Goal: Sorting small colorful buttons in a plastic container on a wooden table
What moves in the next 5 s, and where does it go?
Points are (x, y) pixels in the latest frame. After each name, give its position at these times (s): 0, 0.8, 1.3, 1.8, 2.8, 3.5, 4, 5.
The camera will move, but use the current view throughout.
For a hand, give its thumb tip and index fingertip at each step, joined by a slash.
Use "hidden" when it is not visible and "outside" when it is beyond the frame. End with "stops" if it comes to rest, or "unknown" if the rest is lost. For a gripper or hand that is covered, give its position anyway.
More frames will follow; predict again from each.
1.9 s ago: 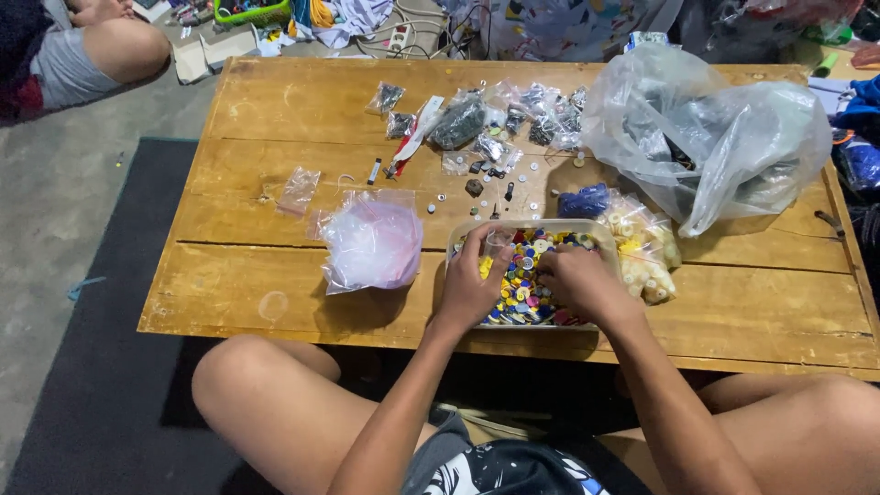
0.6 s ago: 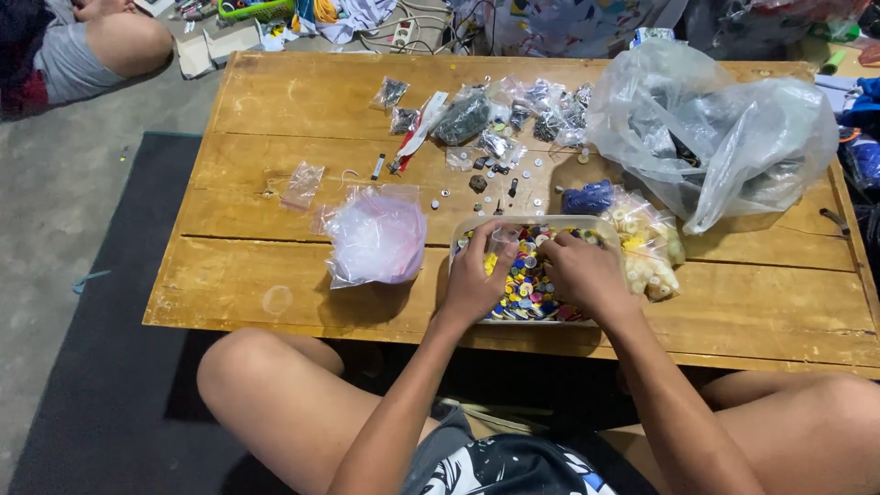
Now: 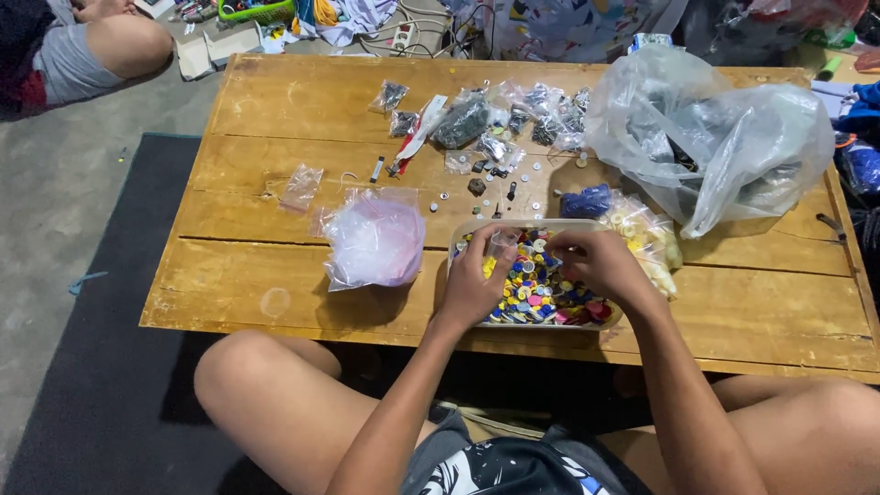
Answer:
small clear zip bag of yellow buttons: (496, 256) (479, 252) (475, 248) (477, 249) (477, 249) (498, 261) (526, 261) (521, 272)
left hand: (517, 247)/(508, 225) (497, 234)/(494, 214) (492, 234)/(488, 209) (493, 234)/(488, 208) (493, 233)/(489, 208) (521, 253)/(519, 228) (536, 277)/(531, 245) (536, 288)/(531, 252)
right hand: (558, 259)/(545, 251) (533, 263)/(517, 241) (517, 296)/(503, 289) (559, 269)/(543, 255) (554, 272)/(540, 262) (556, 247)/(543, 237) (560, 255)/(548, 241) (548, 267)/(533, 261)

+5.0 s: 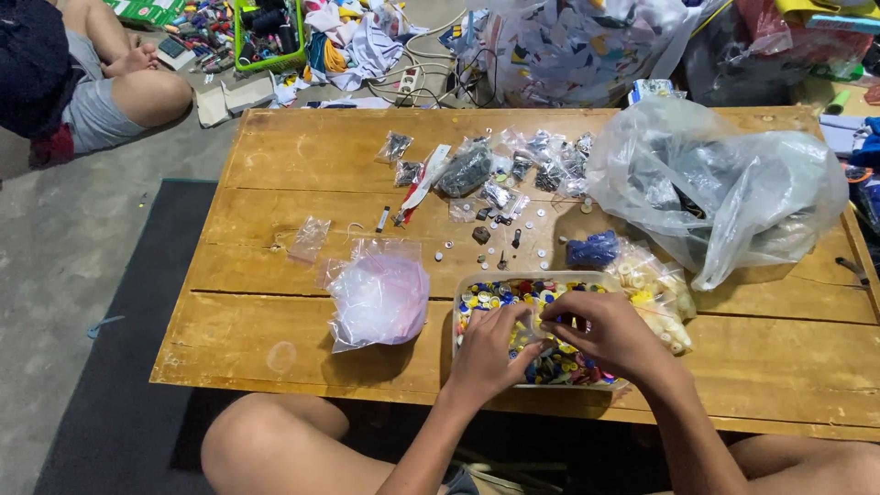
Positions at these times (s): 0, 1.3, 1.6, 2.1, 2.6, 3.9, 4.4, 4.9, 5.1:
small clear zip bag of yellow buttons: (525, 330) (511, 323) stops
left hand: (542, 346)/(535, 309) (535, 323)/(514, 300) (524, 315)/(508, 299) stops
right hand: (553, 326)/(537, 320) (517, 356)/(512, 336) (546, 319)/(534, 306) (557, 296)/(541, 283) (545, 317)/(529, 290) (538, 287)/(525, 277) (545, 299)/(520, 268) (526, 307)/(525, 277) (530, 311)/(529, 285)

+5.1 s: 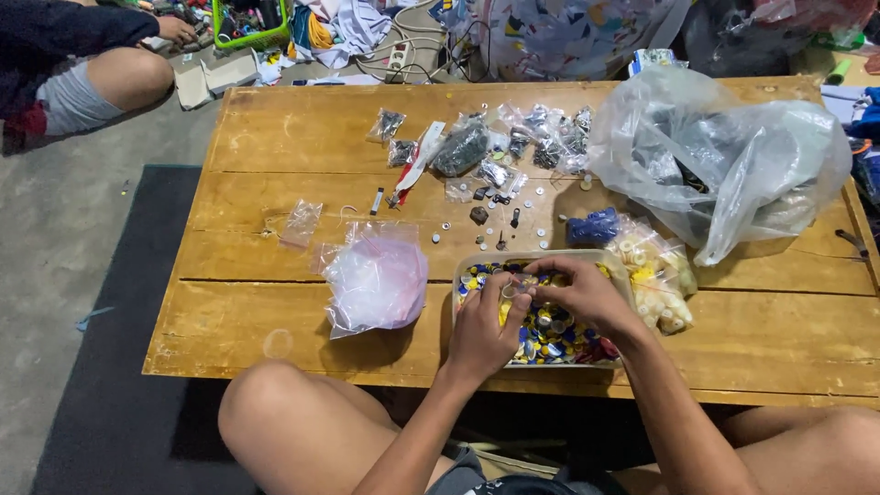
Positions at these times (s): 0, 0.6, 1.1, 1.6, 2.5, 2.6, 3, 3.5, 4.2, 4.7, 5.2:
small clear zip bag of yellow buttons: (510, 301) (510, 301) (509, 301) (509, 300) (528, 298) (527, 296) (524, 295) (523, 297) (529, 304) (515, 300) (507, 302)
left hand: (526, 295)/(515, 283) (526, 296)/(515, 284) (527, 296)/(517, 284) (528, 297)/(515, 282) (542, 312)/(523, 289) (539, 308)/(519, 287) (538, 304)/(518, 287) (541, 306)/(519, 287) (536, 326)/(527, 293) (529, 298)/(519, 292) (525, 297)/(511, 286)
right hand: (532, 292)/(530, 265) (537, 287)/(533, 256) (535, 275)/(533, 257) (551, 271)/(534, 257) (550, 277)/(542, 271) (559, 266)/(548, 262) (550, 279)/(540, 262) (539, 286)/(536, 278) (544, 300)/(529, 290) (532, 316)/(541, 272) (539, 310)/(524, 291)

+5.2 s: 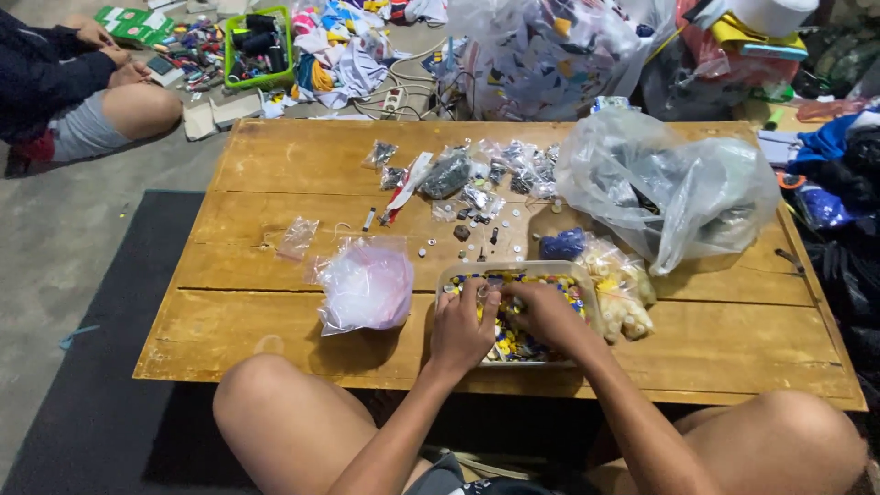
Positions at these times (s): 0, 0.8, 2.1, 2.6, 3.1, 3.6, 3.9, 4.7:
left hand: (499, 297)/(488, 290) (498, 292)/(487, 288) (499, 294)/(490, 289) (500, 295)/(490, 291) (508, 299)/(496, 295) (505, 323)/(501, 294) (505, 321)/(499, 292) (502, 315)/(500, 280)
right hand: (514, 317)/(501, 299) (531, 303)/(523, 290) (519, 308)/(508, 294) (517, 296)/(511, 281) (521, 285)/(509, 274) (509, 295)/(499, 288) (509, 297)/(499, 293) (513, 283)/(501, 283)

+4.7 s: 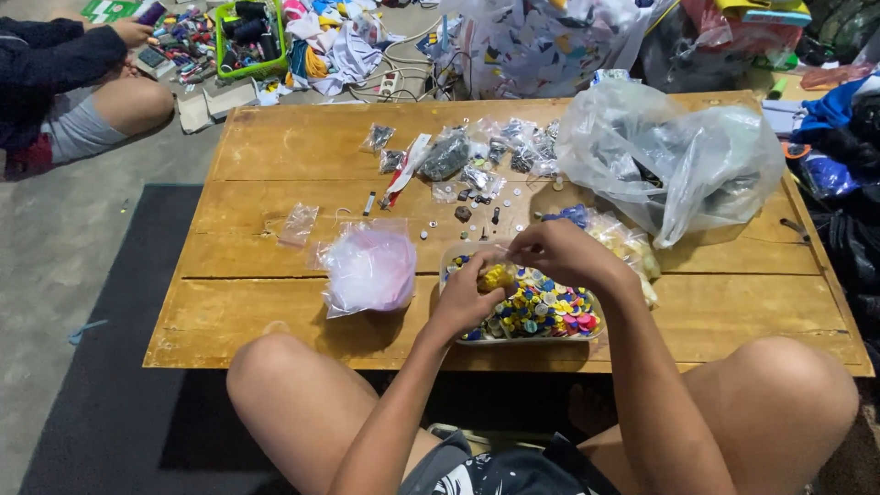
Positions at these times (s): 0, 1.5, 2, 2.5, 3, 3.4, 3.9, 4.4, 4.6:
small clear zip bag of yellow buttons: (496, 275) (471, 265) (475, 260) (476, 265) (480, 263) (481, 264) (486, 266) (486, 268) (493, 270)
left hand: (506, 292)/(504, 258) (493, 266)/(487, 250) (496, 254)/(488, 247) (502, 261)/(491, 250) (506, 258)/(495, 241) (507, 260)/(496, 245) (512, 264)/(498, 246) (511, 269)/(496, 250) (516, 270)/(505, 248)
right hand: (517, 260)/(504, 260) (515, 304)/(496, 285) (533, 257)/(521, 251) (557, 258)/(545, 261) (516, 286)/(518, 275) (534, 268)/(518, 260) (529, 266)/(518, 263) (534, 261)/(521, 261) (546, 242)/(524, 240)

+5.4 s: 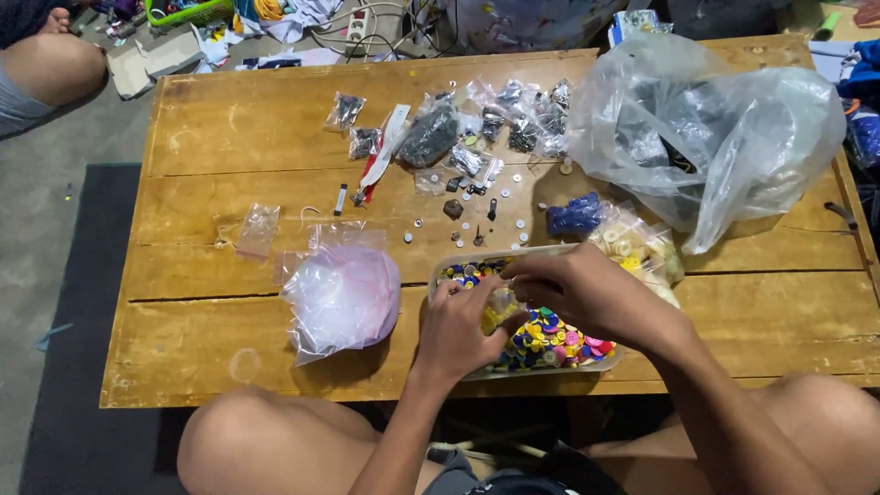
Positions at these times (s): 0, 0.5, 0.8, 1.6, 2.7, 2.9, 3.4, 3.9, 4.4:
left hand: (524, 323)/(503, 284) (512, 306)/(505, 286) (512, 302)/(504, 283) stops
right hand: (524, 291)/(502, 284) (572, 266)/(556, 258) (545, 335)/(537, 281) (534, 281)/(520, 285) (547, 275)/(534, 277) (550, 281)/(537, 283) (543, 292)/(527, 293) (531, 312)/(527, 296) (538, 298)/(529, 283)

